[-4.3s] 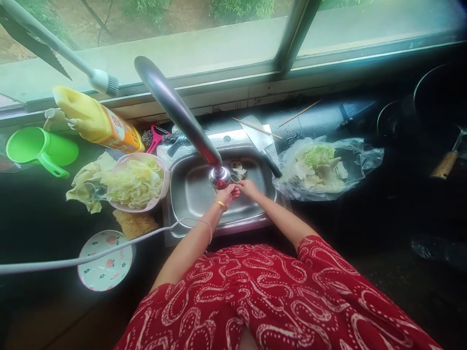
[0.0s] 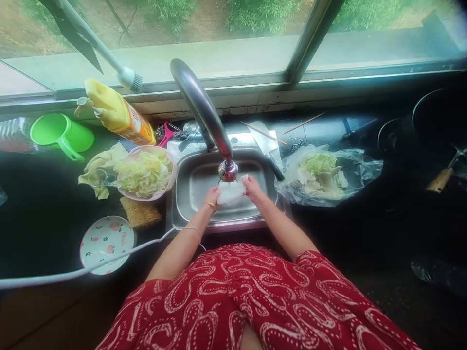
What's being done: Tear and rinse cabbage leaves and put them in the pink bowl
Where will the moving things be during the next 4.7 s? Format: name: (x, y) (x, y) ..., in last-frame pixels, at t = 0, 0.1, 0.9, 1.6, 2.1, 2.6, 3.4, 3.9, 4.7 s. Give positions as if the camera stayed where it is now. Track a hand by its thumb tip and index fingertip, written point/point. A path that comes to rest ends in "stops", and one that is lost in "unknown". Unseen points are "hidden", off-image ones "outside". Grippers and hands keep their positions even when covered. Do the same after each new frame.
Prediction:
thin white cloth: (231, 193) (232, 192) (244, 184) (230, 184) (246, 178) (252, 180) (225, 184) (225, 187) (232, 185)
right hand: (241, 177)/(243, 178) (242, 177)/(243, 178) (244, 178)/(245, 182) (238, 187)/(243, 191) (269, 162)/(269, 170) (267, 162)/(267, 167) (229, 176)/(227, 177) (225, 179)/(225, 179) (244, 186)/(248, 184)

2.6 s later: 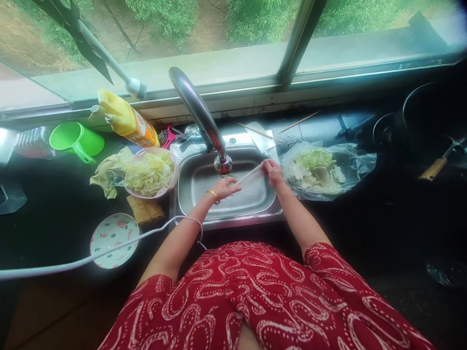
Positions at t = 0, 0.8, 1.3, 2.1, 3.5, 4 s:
thin white cloth: (249, 176) (224, 182) (224, 185) (230, 182) (226, 179) (231, 176)
left hand: (241, 182)/(237, 183) (218, 173)/(215, 181) (211, 181)/(214, 183) (223, 177)/(224, 180) (229, 183)/(228, 177) (232, 173)/(230, 183)
right hand: (262, 158)/(263, 164) (227, 175)/(226, 175) (223, 177)/(224, 178) (241, 183)/(246, 181) (224, 174)/(227, 177) (232, 182)/(232, 176)

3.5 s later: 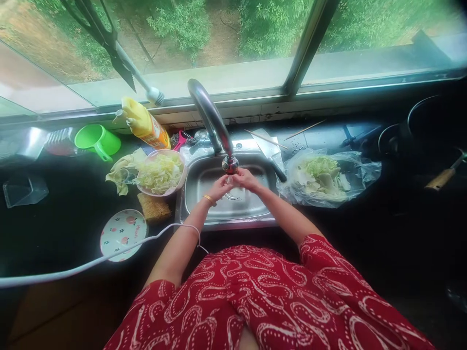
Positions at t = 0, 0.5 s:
left hand: (235, 185)/(234, 180) (238, 176)/(235, 185)
right hand: (230, 176)/(233, 179) (237, 183)/(238, 179)

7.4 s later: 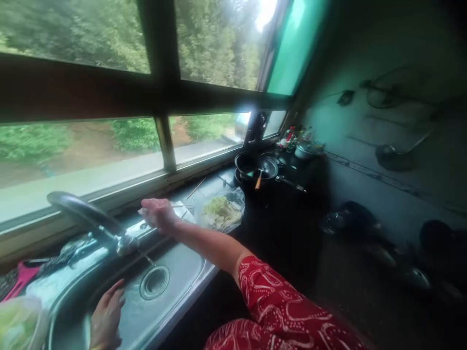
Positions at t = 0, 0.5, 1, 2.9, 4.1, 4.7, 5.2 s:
thin white cloth: (144, 213) (137, 253) (130, 293) (52, 194) (46, 162) (39, 225) (106, 200)
left hand: (122, 287)/(123, 282) (151, 281)/(150, 268) (143, 283)/(140, 284) (84, 164)/(78, 171) outside outside (118, 208)/(120, 198)
right hand: (141, 209)/(151, 214) (138, 277)/(142, 285) unknown

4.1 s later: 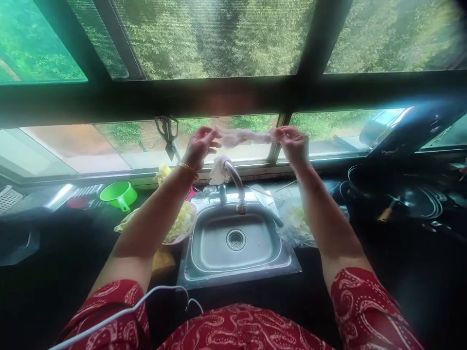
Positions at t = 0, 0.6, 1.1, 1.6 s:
thin white cloth: (244, 137) (226, 170) (253, 167) (253, 167)
clear plastic bag of cabbage scraps: (299, 222) (299, 222) (299, 222) (326, 222)
left hand: (219, 131)/(215, 133) (206, 165)/(204, 166) (257, 175)/(256, 169) (297, 210)/(297, 209)
right hand: (273, 129)/(271, 136) (247, 161)/(252, 168) (343, 211)/(355, 207) (391, 208)/(386, 212)

